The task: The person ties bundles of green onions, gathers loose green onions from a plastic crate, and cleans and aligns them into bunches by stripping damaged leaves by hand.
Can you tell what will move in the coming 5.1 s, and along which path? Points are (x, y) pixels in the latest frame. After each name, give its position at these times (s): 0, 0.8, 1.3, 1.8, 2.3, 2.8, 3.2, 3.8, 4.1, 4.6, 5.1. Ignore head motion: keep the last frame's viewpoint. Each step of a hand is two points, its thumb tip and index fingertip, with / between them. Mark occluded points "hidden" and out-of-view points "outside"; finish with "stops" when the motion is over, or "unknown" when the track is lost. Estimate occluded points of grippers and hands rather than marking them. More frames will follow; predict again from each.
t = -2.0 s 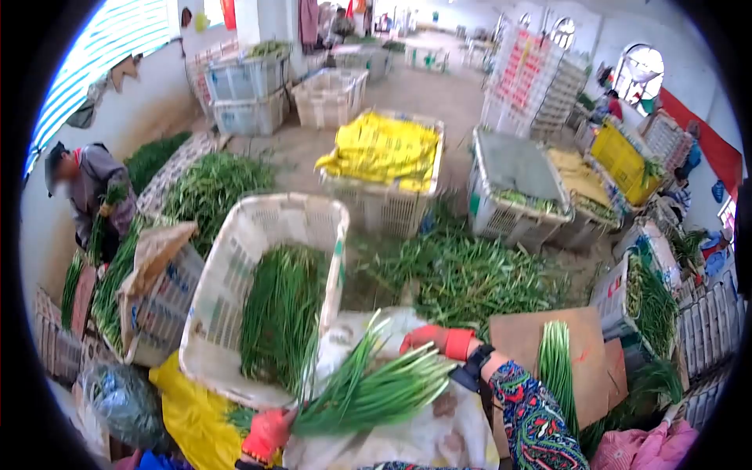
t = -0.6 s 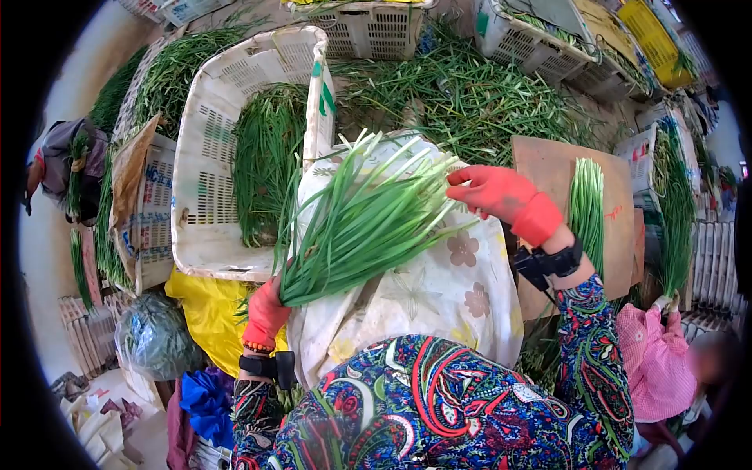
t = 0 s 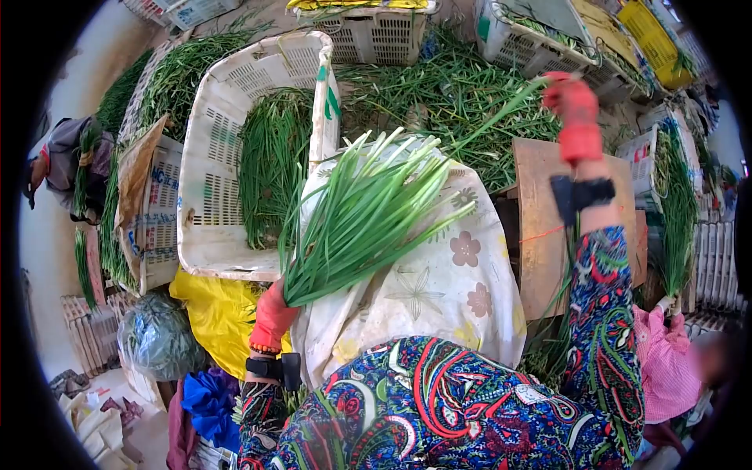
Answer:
bunch of green onions: (358, 226) (355, 241) (283, 194) (284, 138) (268, 99) (271, 94) (270, 71) (275, 97) (276, 110) (291, 112) (244, 42)
left hand: (302, 296)/(293, 265) (273, 290)/(287, 255) (173, 182)/(231, 139) (140, 108)/(220, 52) (125, 88)/(208, 23) (120, 68)/outside (115, 48)/outside (119, 72)/(208, 7) (136, 66)/(221, 10) (151, 55)/(236, 5) unknown
right hand: (557, 87)/(547, 77) (454, 154)/(449, 154) (513, 102)/(513, 87) (415, 103)/(403, 106) (462, 114)/(448, 127) (445, 134)/(447, 141) (410, 149)/(416, 125) (466, 113)/(459, 96) (401, 121)/(385, 103) (448, 123)/(447, 121) (383, 218)/(351, 245)

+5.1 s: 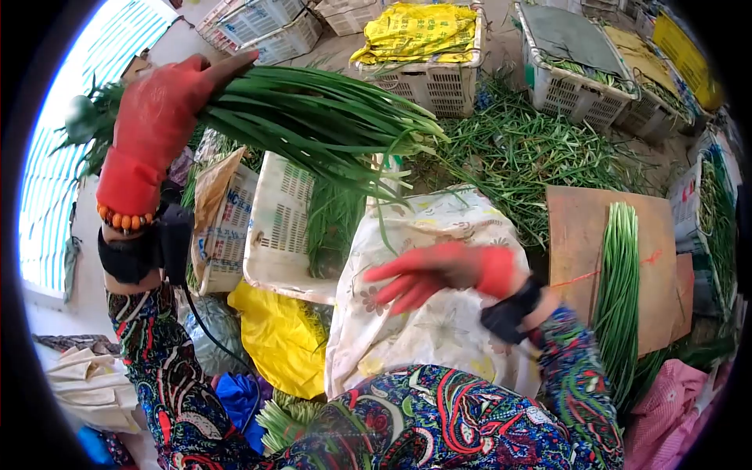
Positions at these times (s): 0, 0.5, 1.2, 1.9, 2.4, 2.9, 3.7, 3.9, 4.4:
bunch of green onions: (300, 115) (398, 272) (418, 284) (400, 279) (393, 281) (402, 279) (395, 276) (393, 275) (388, 273)
left hand: (198, 91)/(251, 53) (323, 355)/(340, 317) (370, 309)/(401, 308) (359, 282)/(388, 292) (365, 283)/(398, 292) (364, 290)/(399, 298) unknown
right hand: (402, 248)/(378, 268) (430, 217)/(387, 217) (440, 200)/(393, 209) (466, 235)/(449, 229) (489, 223)/(457, 228) (459, 272)/(452, 286) (578, 137)/(559, 134) (607, 108)/(595, 100) (433, 259)/(432, 268)

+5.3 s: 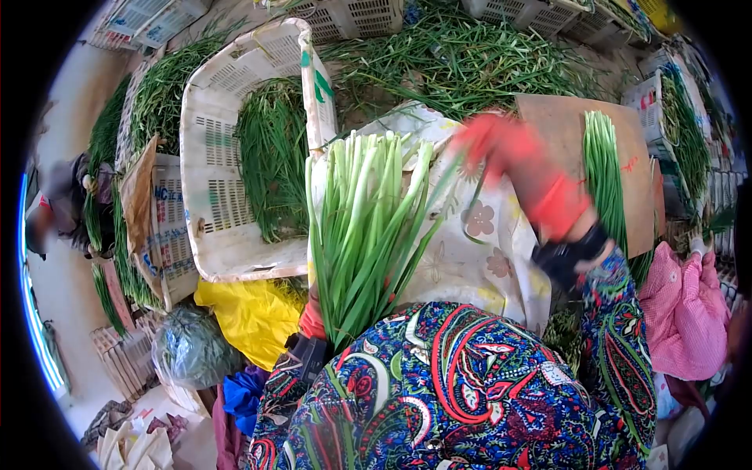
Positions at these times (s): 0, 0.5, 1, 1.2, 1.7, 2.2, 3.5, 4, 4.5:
bunch of green onions: (366, 237) (365, 238) (352, 240) (359, 240) (335, 246) (340, 248) (354, 251) stops
right hand: (497, 137)/(476, 144) (442, 174)/(407, 194) (391, 154)/(362, 155) (448, 76)/(428, 71) (372, 289)/(364, 280) (445, 72)/(433, 30) (380, 198)/(377, 168) (387, 224)/(408, 172) (397, 219)/(398, 193)

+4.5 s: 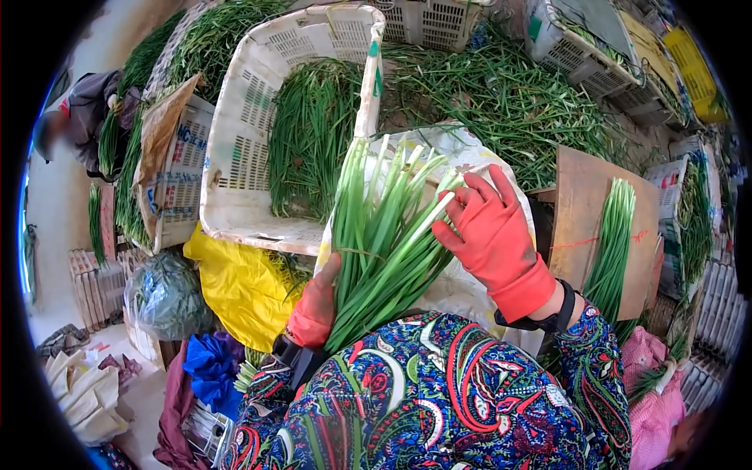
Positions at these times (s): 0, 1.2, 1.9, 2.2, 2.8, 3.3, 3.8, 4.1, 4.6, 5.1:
bunch of green onions: (385, 247) (382, 238) (401, 246) (409, 254) (422, 238) (421, 250) (427, 238) (396, 249) (405, 249) (413, 257)
left hand: (332, 255)/(366, 252) (375, 294)/(373, 235) (388, 298)/(382, 234) (397, 304)/(396, 239) (393, 311)/(392, 246) (400, 317)/(397, 251) (391, 320)/(393, 254) (358, 312)/(364, 259) (360, 309)/(369, 260) (375, 310)/(382, 262)
right hand: (442, 226)/(449, 202) (374, 269)/(384, 259) (478, 106)/(467, 73) (408, 198)/(411, 196) (503, 106)/(490, 87) (436, 199)/(430, 189) (483, 111)/(479, 106) (598, 96)/(593, 97) (470, 94)/(438, 91) (456, 150)/(446, 141)

